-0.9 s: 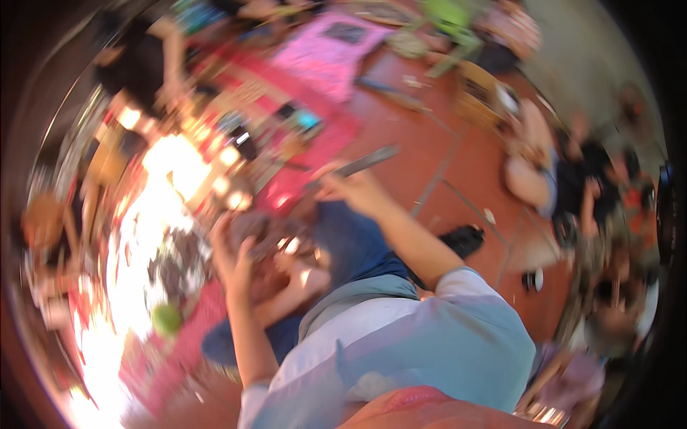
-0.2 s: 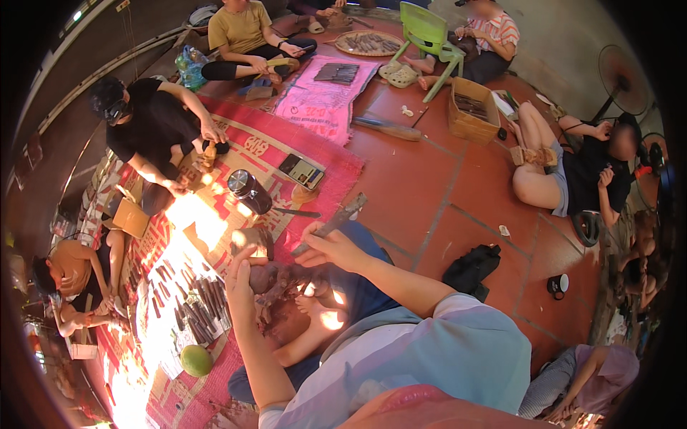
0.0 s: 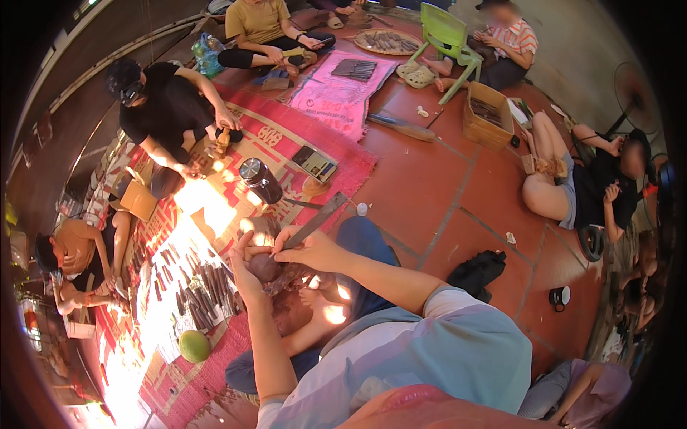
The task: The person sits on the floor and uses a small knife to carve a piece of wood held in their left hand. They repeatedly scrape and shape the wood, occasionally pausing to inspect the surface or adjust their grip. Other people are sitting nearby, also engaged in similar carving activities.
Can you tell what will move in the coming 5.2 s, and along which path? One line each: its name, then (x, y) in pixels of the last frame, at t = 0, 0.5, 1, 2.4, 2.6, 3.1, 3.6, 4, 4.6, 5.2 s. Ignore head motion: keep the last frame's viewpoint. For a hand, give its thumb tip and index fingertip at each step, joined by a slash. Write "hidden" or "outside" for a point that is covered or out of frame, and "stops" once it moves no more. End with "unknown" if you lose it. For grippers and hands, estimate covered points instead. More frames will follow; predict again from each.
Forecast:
flat metal carving chisel: (311, 225) (307, 216) (303, 225) (294, 225) (301, 220) (300, 214) (304, 201) (354, 223) (318, 235) (311, 233)
round-headed wooden carving: (268, 271) (274, 272) (271, 274) (271, 273) (271, 272) (272, 271) (273, 271) (283, 275) (273, 274) (271, 274)
left hand: (229, 249)/(248, 233) (230, 252)/(259, 236) (233, 252)/(259, 244) (235, 252)/(266, 250) (235, 251)/(267, 250) (234, 251)/(266, 248) (233, 252)/(263, 245) (268, 249)/(280, 253) (232, 248)/(266, 243) (235, 248)/(261, 241)
right hand: (278, 256)/(277, 250) (278, 257)/(280, 251) (273, 258)/(277, 252) (269, 257)/(275, 252) (270, 256)/(275, 252) (269, 255)/(273, 251) (278, 232)/(283, 229) (327, 235)/(327, 232) (286, 261)/(287, 256) (283, 260)/(284, 255)

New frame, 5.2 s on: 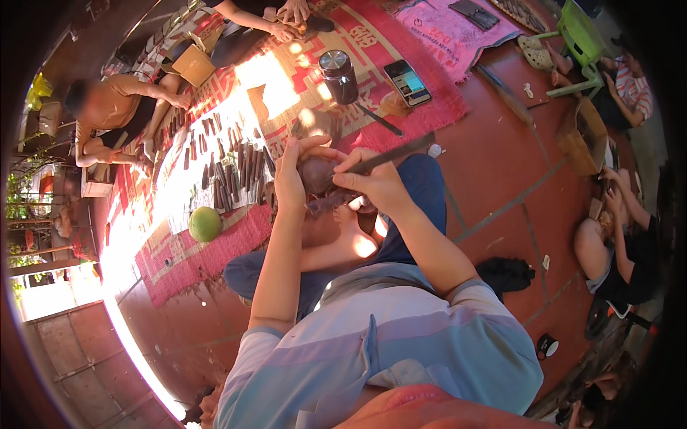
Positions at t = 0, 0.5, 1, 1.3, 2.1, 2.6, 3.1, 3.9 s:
flat metal carving chisel: (386, 157) (387, 155) (392, 147) (389, 151) (392, 143) (388, 141) (382, 141) (419, 146)
left hand: (290, 139)/(323, 141) (291, 139)/(325, 141) (292, 140)/(325, 141) (291, 139)/(326, 142) (294, 138)/(324, 138) (292, 137)/(324, 138) (292, 137)/(324, 138) (334, 131)/(338, 118)
right hand: (342, 172)/(345, 167) (344, 170)/(348, 163) (345, 168)/(348, 162) (346, 163)/(349, 158) (349, 158)/(352, 152) (348, 158)/(351, 153) (349, 151)/(351, 147) (385, 160)/(384, 152)

